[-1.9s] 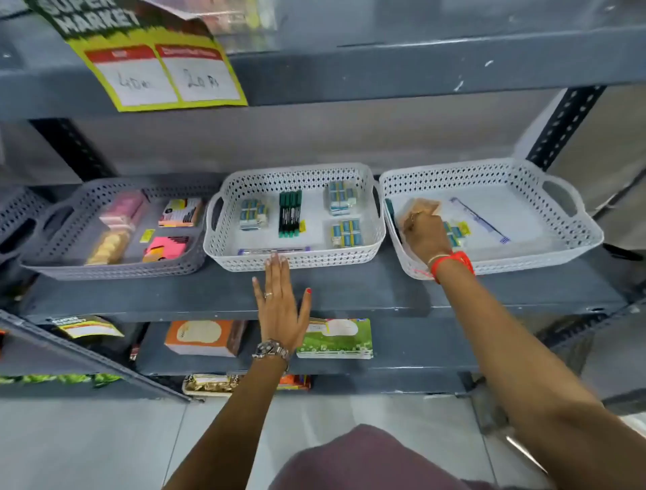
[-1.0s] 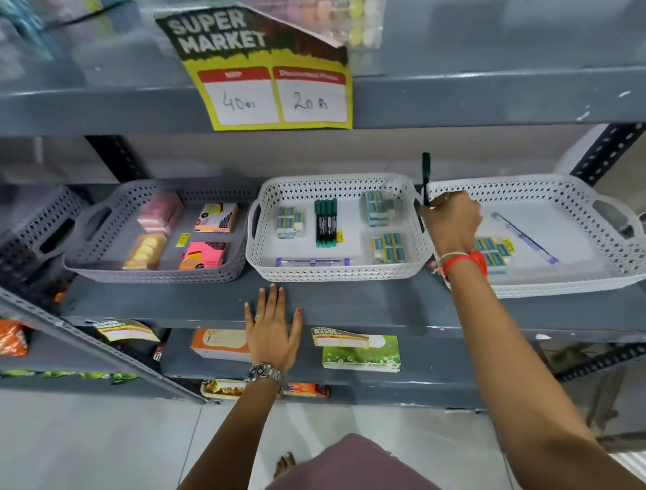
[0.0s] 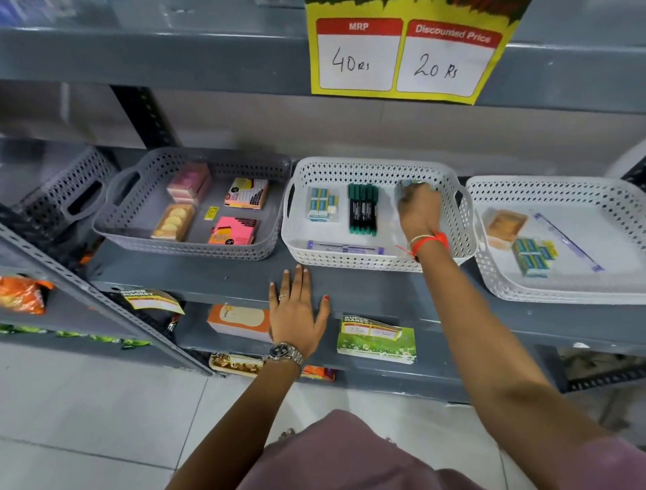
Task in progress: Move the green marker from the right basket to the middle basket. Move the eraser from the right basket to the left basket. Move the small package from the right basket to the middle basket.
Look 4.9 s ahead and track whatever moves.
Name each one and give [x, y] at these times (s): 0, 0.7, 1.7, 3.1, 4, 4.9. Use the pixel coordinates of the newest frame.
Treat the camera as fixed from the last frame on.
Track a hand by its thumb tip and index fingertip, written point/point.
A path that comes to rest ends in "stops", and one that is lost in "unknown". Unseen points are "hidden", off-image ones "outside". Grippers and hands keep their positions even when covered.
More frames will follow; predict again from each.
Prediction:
orange eraser box: [505, 228] hidden [360, 174] [171, 215] stops
small teal striped package: [532, 257] [532, 257] [532, 257] [532, 257] [532, 257] [497, 179]
left hand: [326, 295]/[304, 272] [348, 300]/[322, 279] [242, 286]/[226, 276] [155, 279]/[139, 264] [329, 298]/[313, 280] [310, 295]/[296, 278]
right hand: [411, 196]/[408, 196] [486, 226]/[506, 226] [342, 181]/[365, 187] [176, 209]/[191, 202] [493, 222]/[498, 210] [488, 182]/[517, 185]

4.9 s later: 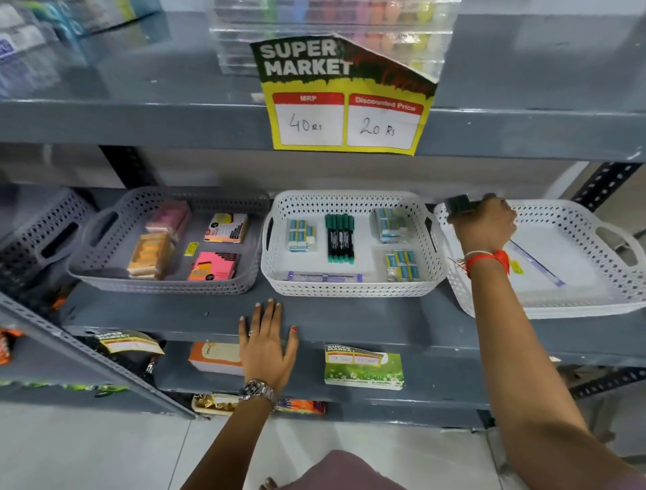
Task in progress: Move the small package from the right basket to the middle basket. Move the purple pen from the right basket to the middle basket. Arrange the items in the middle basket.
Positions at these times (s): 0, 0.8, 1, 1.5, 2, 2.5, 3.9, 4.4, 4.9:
small teal striped package: [460, 206] [293, 229] [293, 229] [299, 231] stops
purple pen: [535, 263] [535, 263] [535, 263] [535, 263] [513, 244] [509, 249] [321, 277] [328, 278] [327, 279]
left hand: [292, 327]/[278, 310] [248, 319]/[239, 312] [248, 318]/[240, 312] [311, 333]/[300, 314] [349, 327]/[334, 317] [349, 333]/[335, 313] [294, 329]/[289, 310] [303, 261]/[304, 259] [296, 262]/[295, 265]
right hand: [452, 210]/[478, 211] [282, 228]/[305, 228] [277, 224]/[310, 222] [397, 210]/[405, 202] [525, 259]/[525, 257] [521, 264]/[535, 255] [331, 266]/[326, 263] [343, 267]/[332, 267] [342, 266]/[330, 267]

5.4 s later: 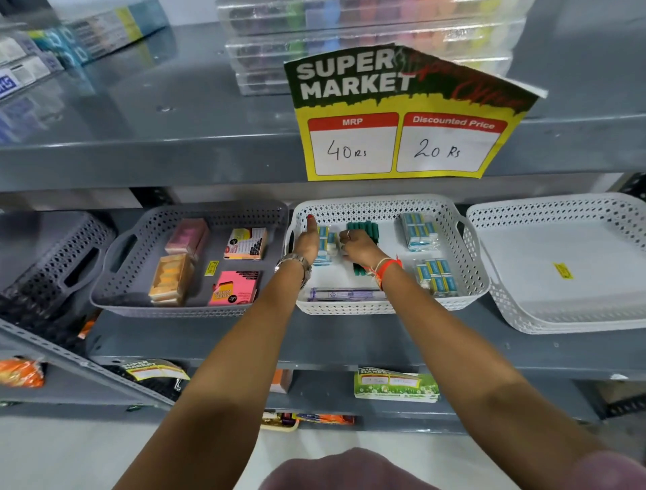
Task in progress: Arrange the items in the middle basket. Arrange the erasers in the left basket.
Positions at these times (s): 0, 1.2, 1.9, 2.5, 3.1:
left hand: [312, 215]/[309, 233] [357, 229]/[365, 249] [336, 213]/[350, 226] [114, 238]/[136, 247] [130, 243]/[160, 259]
right hand: [349, 250]/[338, 254] [384, 259]/[375, 255] [375, 246]/[368, 231] [203, 277]/[189, 283] [183, 278]/[171, 285]

